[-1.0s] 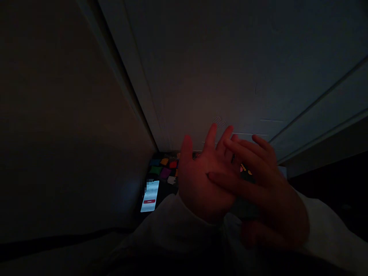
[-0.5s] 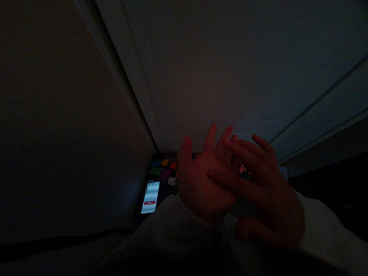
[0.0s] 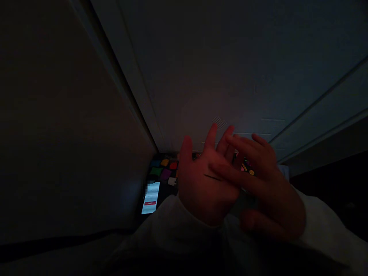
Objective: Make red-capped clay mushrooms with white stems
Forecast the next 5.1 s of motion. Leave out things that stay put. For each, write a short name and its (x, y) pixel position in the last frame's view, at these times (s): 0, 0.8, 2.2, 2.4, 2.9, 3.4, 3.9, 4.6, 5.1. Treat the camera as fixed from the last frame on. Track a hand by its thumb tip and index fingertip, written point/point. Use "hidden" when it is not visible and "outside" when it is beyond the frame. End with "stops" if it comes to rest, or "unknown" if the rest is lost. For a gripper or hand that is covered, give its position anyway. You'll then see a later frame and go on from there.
thin dark clay strip: (213, 177) (211, 172) (203, 173) (200, 178) (212, 181) (215, 180) (223, 175) stops
left hand: (189, 136)/(217, 123) (191, 135)/(217, 123) (189, 136)/(215, 124) (185, 142)/(208, 131) (193, 143)/(216, 132) (195, 145)/(220, 134) (219, 179)/(219, 171) (220, 178)/(223, 176) (219, 175)/(220, 174)
right hand: (241, 232)/(215, 170) (241, 237)/(217, 178) (235, 239)/(213, 175) (230, 228)/(214, 176) (218, 186)/(216, 179) (220, 181)/(217, 181) (228, 175)/(226, 175) (230, 182)/(230, 172) (230, 183)/(228, 172)

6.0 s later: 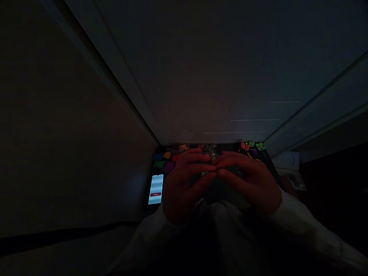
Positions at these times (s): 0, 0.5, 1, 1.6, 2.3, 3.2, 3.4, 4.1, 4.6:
left hand: (212, 176)/(215, 170) (210, 175)/(215, 169) (211, 174)/(215, 169) (210, 176)/(213, 172) (208, 175)/(211, 171) (205, 174)/(208, 173) (207, 174)/(210, 172) (203, 171)/(206, 167) (208, 172)/(208, 168)
right hand: (218, 173)/(215, 171) (218, 171)/(216, 172) (219, 172)/(215, 171) (220, 174)/(218, 179) (218, 173)/(215, 174) (223, 172)/(215, 171) (217, 179)/(213, 170) (224, 170)/(221, 168) (221, 170)/(222, 169)

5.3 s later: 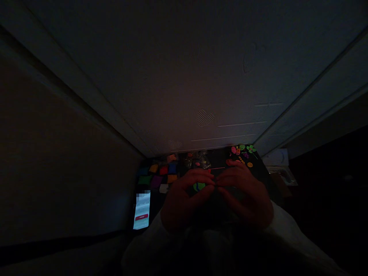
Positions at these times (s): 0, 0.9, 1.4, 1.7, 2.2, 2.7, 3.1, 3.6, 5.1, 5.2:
thin dark clay strip: (216, 186) (213, 183) (211, 183) (211, 184) (210, 181) (208, 177) (206, 177) (209, 178) stops
left hand: (212, 187)/(216, 187) (210, 185)/(213, 188) (208, 183)/(211, 181) (209, 185)/(212, 183) (206, 182)/(213, 181) (203, 179)/(206, 176) (201, 175)/(204, 174) (203, 178)/(204, 178) (205, 180)/(208, 178) (205, 180)/(207, 178)
right hand: (219, 190)/(216, 187) (218, 189)/(214, 187) (215, 191)/(213, 188) (214, 190)/(210, 186) (214, 186)/(211, 185) (215, 182)/(210, 180) (215, 181)/(213, 178) (212, 183)/(211, 179) stops

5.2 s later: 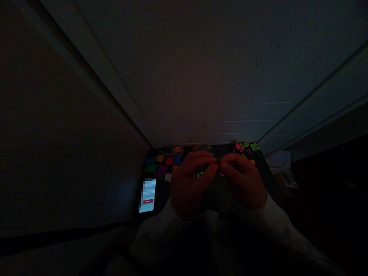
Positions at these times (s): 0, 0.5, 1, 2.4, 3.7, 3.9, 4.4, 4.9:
thin dark clay strip: (219, 163) (220, 163) (221, 164) (219, 166) (201, 166) (197, 165) (194, 190) (209, 209)
black-handled scissors: hidden hidden hidden hidden (247, 184) (249, 183) (253, 181) (295, 204)
left hand: (214, 165)/(217, 163) (216, 166)/(218, 162) (216, 167)/(219, 163) (216, 169)/(216, 169) (200, 165)/(200, 164) (197, 167)/(196, 166) (195, 192)/(193, 189) (208, 217)/(202, 205)
right hand: (220, 165)/(221, 163) (220, 164)/(221, 163) (220, 165)/(222, 164) (223, 171)/(220, 164) (248, 183)/(249, 179) (249, 186)/(250, 182) (252, 183)/(252, 180) (289, 211)/(285, 203)

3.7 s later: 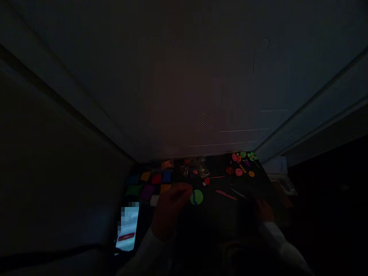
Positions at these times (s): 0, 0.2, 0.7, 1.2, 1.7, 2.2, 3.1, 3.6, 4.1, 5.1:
thin dark clay strip: (193, 189) (189, 185) (184, 225) (205, 269) (197, 250) (180, 173) (199, 175) (201, 179) (205, 181) (207, 181)
black-handled scissors: (248, 199) (249, 196) (254, 194) (308, 226) (278, 240) (217, 171) (221, 169) (216, 170) (219, 169) (220, 168)
left hand: (191, 188)/(192, 187) (188, 188)/(188, 186) (185, 230)/(184, 224) outside/(195, 259) (191, 256)/(192, 253) (178, 176)/(179, 174) (196, 175)/(197, 175) (198, 178)/(199, 179) (203, 182)/(204, 182) (206, 181)/(206, 180)
right hand: (249, 199)/(250, 194) (250, 200)/(251, 195) (253, 198)/(253, 193) (302, 236)/(294, 224) (267, 257)/(262, 234) (209, 185)/(208, 175) (213, 179)/(214, 170) (211, 185)/(211, 174) (205, 186)/(210, 175) (206, 182)/(210, 173)

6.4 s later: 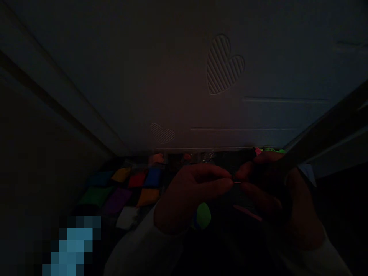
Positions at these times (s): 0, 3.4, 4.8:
thin dark clay strip: (236, 181) (187, 216) (236, 218)
black-handled scissors: (285, 163) (248, 214) (293, 191)
left hand: (233, 183)/(232, 182) (182, 220)/(185, 216) (218, 221)/(230, 221)
right hand: (237, 185)/(255, 163) (248, 244)/(244, 224) (252, 222)/(259, 188)

